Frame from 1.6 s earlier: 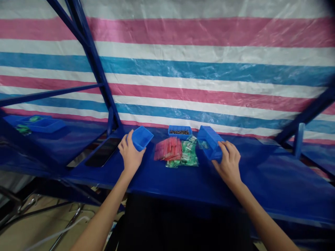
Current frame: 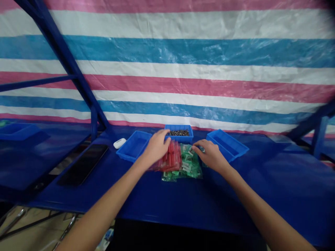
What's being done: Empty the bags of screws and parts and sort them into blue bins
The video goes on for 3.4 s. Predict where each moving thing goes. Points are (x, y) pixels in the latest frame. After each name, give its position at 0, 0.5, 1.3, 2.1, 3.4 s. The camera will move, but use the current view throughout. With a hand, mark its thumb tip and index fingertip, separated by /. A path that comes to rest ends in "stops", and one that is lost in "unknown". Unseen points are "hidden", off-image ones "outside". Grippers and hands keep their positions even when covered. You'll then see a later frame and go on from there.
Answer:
bunch of red plastic bags: (169, 158) (170, 156) (163, 140) (192, 142) (164, 159)
bunch of green parts bags: (188, 164) (188, 162) (181, 168) (185, 171) (185, 168)
left hand: (170, 137)/(171, 130) (178, 172)/(171, 148) (155, 143)/(156, 137) (173, 139)/(171, 134) (184, 187)/(175, 151)
right hand: (194, 146)/(193, 146) (196, 150)/(194, 145) (182, 155)/(183, 144) (210, 139)/(204, 138) (192, 156)/(185, 151)

